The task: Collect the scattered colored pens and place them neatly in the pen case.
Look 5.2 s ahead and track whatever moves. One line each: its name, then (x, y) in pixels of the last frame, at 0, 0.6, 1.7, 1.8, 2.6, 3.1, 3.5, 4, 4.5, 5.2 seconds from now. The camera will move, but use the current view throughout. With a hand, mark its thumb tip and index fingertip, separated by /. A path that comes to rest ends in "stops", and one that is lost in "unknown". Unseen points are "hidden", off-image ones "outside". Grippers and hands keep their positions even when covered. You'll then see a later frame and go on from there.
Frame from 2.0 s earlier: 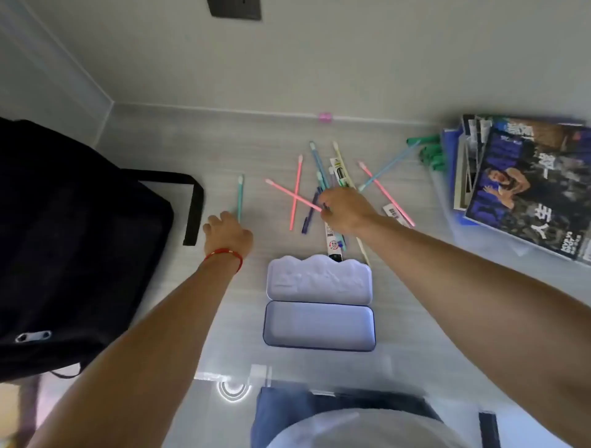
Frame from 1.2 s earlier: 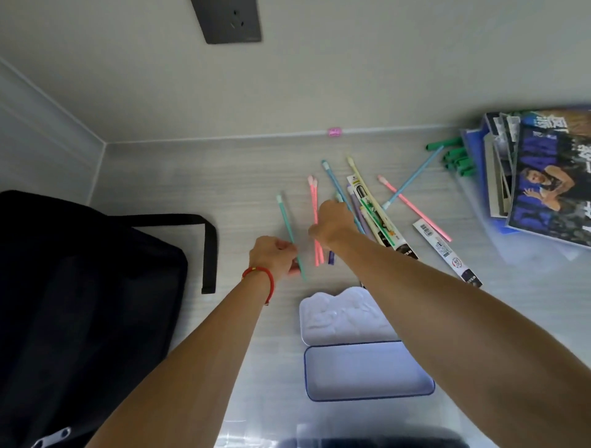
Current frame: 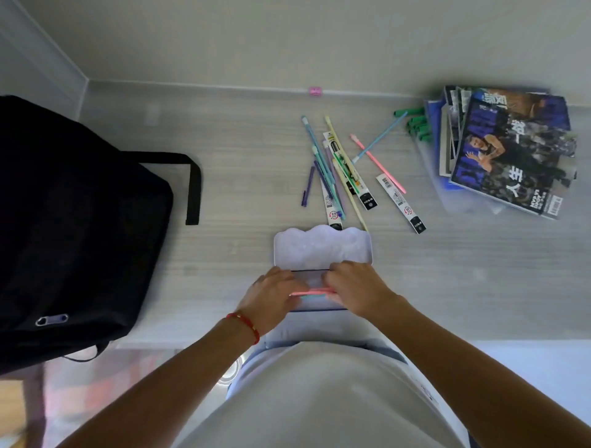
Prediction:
mint green pen: (313, 265) (324, 293) stops
pink pen: (314, 292) (325, 294) (327, 263) stops
pink pen: (314, 294) (324, 299) (324, 286) stops
mint green pen: (329, 182) (329, 182) (329, 182) (329, 182) (313, 172) (307, 166) (311, 168) (302, 173) (304, 194) (312, 202)
light blue pen: (319, 152) (319, 152) (319, 152) (319, 152) (315, 147) (316, 163) (312, 171) (302, 179) (305, 195) (316, 204)
lavender pen: (334, 177) (334, 177) (334, 177) (334, 177) (334, 177) (334, 177) (334, 177) (334, 177) (335, 184) (319, 200)
pale yellow pen: (352, 199) (352, 199) (352, 199) (352, 199) (352, 199) (352, 199) (352, 199) (352, 199) (341, 216) (325, 241)
dark blue ballpoint pen: (325, 183) (325, 183) hidden hidden (326, 143) (325, 167) (326, 186) (336, 185) stops
left hand: (296, 295)/(308, 286) (297, 295)/(300, 283) (308, 197)/(313, 191) (310, 189)/(315, 189) (311, 171)/(313, 175) (307, 168)/(312, 169) (320, 171)/(319, 171) (304, 184)/(308, 178) (312, 189)/(314, 192) (323, 198)/(333, 200)
right hand: (331, 284)/(332, 282) (346, 295)/(343, 282) (329, 193)/(338, 185) (331, 195)/(338, 190) (327, 163)/(335, 166) (322, 183)/(334, 185) (320, 194)/(323, 187) (345, 181)/(356, 174) (361, 196)/(358, 194) (316, 229)/(327, 234)

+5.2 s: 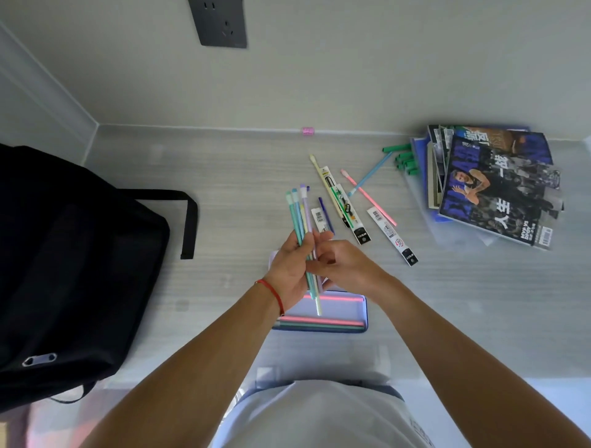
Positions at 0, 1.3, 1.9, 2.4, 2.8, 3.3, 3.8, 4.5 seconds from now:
mint green pen: (300, 238) (310, 306) (316, 308) stops
light blue pen: (305, 240) (310, 314) (316, 317) stops
lavender pen: (309, 236) (311, 306) (317, 313) (314, 319) (315, 312) stops
pale yellow pen: (313, 277) (302, 297) (316, 303) stops
left hand: (312, 235)/(321, 236) (276, 296)/(280, 285) (271, 311)/(282, 290) (271, 325)/(288, 305) (286, 329)/(288, 322) (263, 322)/(278, 319) (274, 319)/(285, 311) (283, 319)/(288, 304)
right hand: (306, 264)/(316, 270) (335, 318)/(332, 304) (340, 305)/(329, 297) (341, 321)/(340, 307) (348, 320)/(349, 318) (358, 318)/(359, 320) (358, 320)/(358, 315) (352, 316)/(348, 305)

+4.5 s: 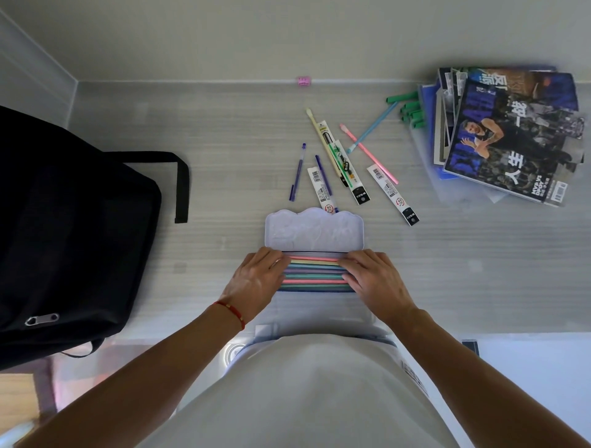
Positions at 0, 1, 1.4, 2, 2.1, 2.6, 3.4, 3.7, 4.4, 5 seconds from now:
pale yellow pen: (325, 144) (325, 144) (325, 144) (297, 170) (301, 195) (289, 214) (322, 238) (324, 251) (328, 275) (323, 283)
pink pen: (369, 154) (369, 154) (369, 154) (369, 154) (369, 154) (350, 131) (324, 246) (323, 258) (328, 281) (324, 277)
light blue pen: (372, 127) (372, 127) (372, 127) (372, 127) (372, 127) (376, 132) (325, 249) (325, 260) (325, 287) (318, 287)
left hand: (279, 279)/(284, 264) (272, 273)/(288, 265) (293, 214)/(305, 206) (312, 176)/(319, 183) (316, 200)/(323, 203) (305, 218)/(311, 221) (310, 253)/(310, 265) (307, 260)/(307, 267) (294, 282)/(303, 277) (293, 285)/(299, 285)
right hand: (348, 275)/(345, 264) (345, 252)/(346, 250) (339, 167)/(339, 162) (346, 161)/(347, 164) (369, 147)/(367, 130) (358, 134)/(360, 129) (344, 222)/(342, 212) (345, 246)/(346, 242) (356, 278)/(353, 271) (354, 283)/(353, 277)

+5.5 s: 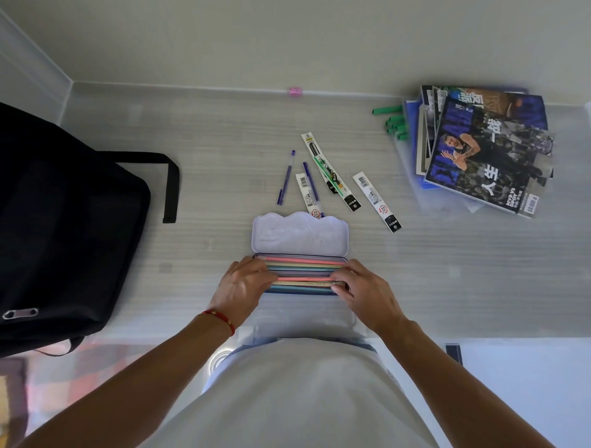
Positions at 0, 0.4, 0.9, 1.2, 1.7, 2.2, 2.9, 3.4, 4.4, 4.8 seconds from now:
dark blue ballpoint pen: (286, 178) (286, 178) (286, 178) (286, 180) (302, 226) (310, 270) (308, 262) stops
dark blue ballpoint pen: (312, 185) (312, 185) (312, 185) (313, 180) (361, 216) (352, 247) (311, 258) (310, 259) (307, 265) (307, 266)
left hand: (263, 286)/(272, 284) (271, 271)/(275, 268) (286, 200)/(286, 188) (285, 197)/(275, 190) (281, 236)/(281, 232) (287, 264)/(295, 259) (281, 260)/(289, 251) (283, 263)/(286, 259) stops
right hand: (335, 286)/(335, 281) (335, 269)/(339, 267) (324, 197)/(327, 200) (327, 198)/(326, 201) (361, 234)/(363, 235) (360, 271)/(362, 269) (331, 264)/(333, 258) (341, 267)/(345, 266) (335, 269)/(339, 263) (331, 262)/(338, 261)

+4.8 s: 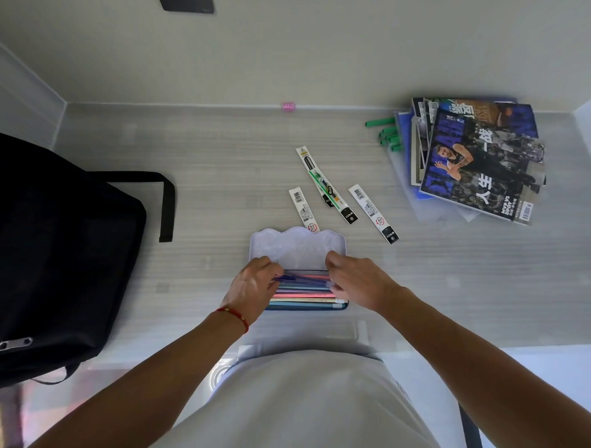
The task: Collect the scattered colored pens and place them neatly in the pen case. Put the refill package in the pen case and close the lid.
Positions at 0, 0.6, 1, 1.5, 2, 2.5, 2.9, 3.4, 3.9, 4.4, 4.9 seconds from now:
dark blue ballpoint pen: (303, 279) (299, 267) (324, 276) (324, 278) (318, 277) (309, 280) stops
dark blue ballpoint pen: (306, 282) (304, 268) (325, 272) (325, 273) (320, 273) (312, 273) stops
white refill package: (305, 210) (305, 210) (305, 210) (305, 210) (305, 210) (305, 210) (305, 210) (308, 214) (317, 203) (312, 197) (286, 239)
green and white refill packages: (327, 186) (327, 186) (327, 186) (327, 186) (327, 186) (327, 186) (319, 171) (356, 175) (359, 198) (354, 199) (351, 211)
white refill package: (373, 213) (373, 213) (373, 213) (373, 213) (373, 213) (373, 213) (373, 213) (369, 206) (366, 199) (360, 199) (353, 207)
left hand: (278, 281)/(281, 275) (306, 271)/(311, 277) (310, 278)/(323, 275) (283, 289)/(305, 274) (284, 280)/(299, 268) (283, 246)/(292, 238) (286, 243)/(294, 234) (305, 207)/(300, 188) (311, 214)/(312, 173) (312, 197)/(311, 187) (278, 235)/(281, 233)
right hand: (330, 277)/(337, 275) (315, 300)/(322, 301) (332, 272)/(329, 273) (340, 277)/(341, 271) (338, 280)/(341, 271) (344, 210)/(340, 194) (331, 192)/(325, 181) (359, 195)/(360, 187) (367, 214)/(377, 206) (357, 216)/(374, 206) (369, 226)/(373, 220)

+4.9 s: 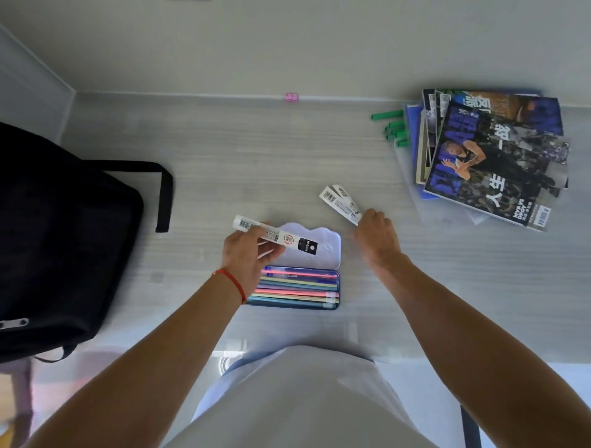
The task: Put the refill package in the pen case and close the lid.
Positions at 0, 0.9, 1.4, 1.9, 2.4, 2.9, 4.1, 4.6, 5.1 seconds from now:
white refill package: (276, 236) (275, 281) (291, 282) (296, 279) (294, 278) (290, 278) (289, 284) stops
green and white refill packages: (345, 209) (280, 278) (285, 291) (289, 288) (290, 287) (288, 282) (288, 275) stops
white refill package: (351, 204) (282, 279) (289, 286) (295, 283) (294, 284) (291, 281) hidden hidden hidden
small pink eraser: (292, 97) (292, 97) (292, 97) (292, 97) (292, 97) (292, 97) (292, 97) (299, 129) (307, 167)
left hand: (268, 231)/(271, 229) (256, 283)/(256, 261) (260, 287)/(264, 272) (254, 285)/(259, 271) (264, 288)/(258, 277) (251, 283)/(264, 272) (266, 201)/(273, 162) (260, 203)/(270, 163) (250, 195)/(251, 178)
right hand: (366, 224)/(371, 219) (303, 286)/(300, 272) (317, 299)/(317, 276) (336, 288)/(336, 272) (335, 291)/(327, 276) (328, 287)/(322, 278) (294, 140)/(287, 107) (298, 117)/(289, 96) (306, 173)/(307, 164)

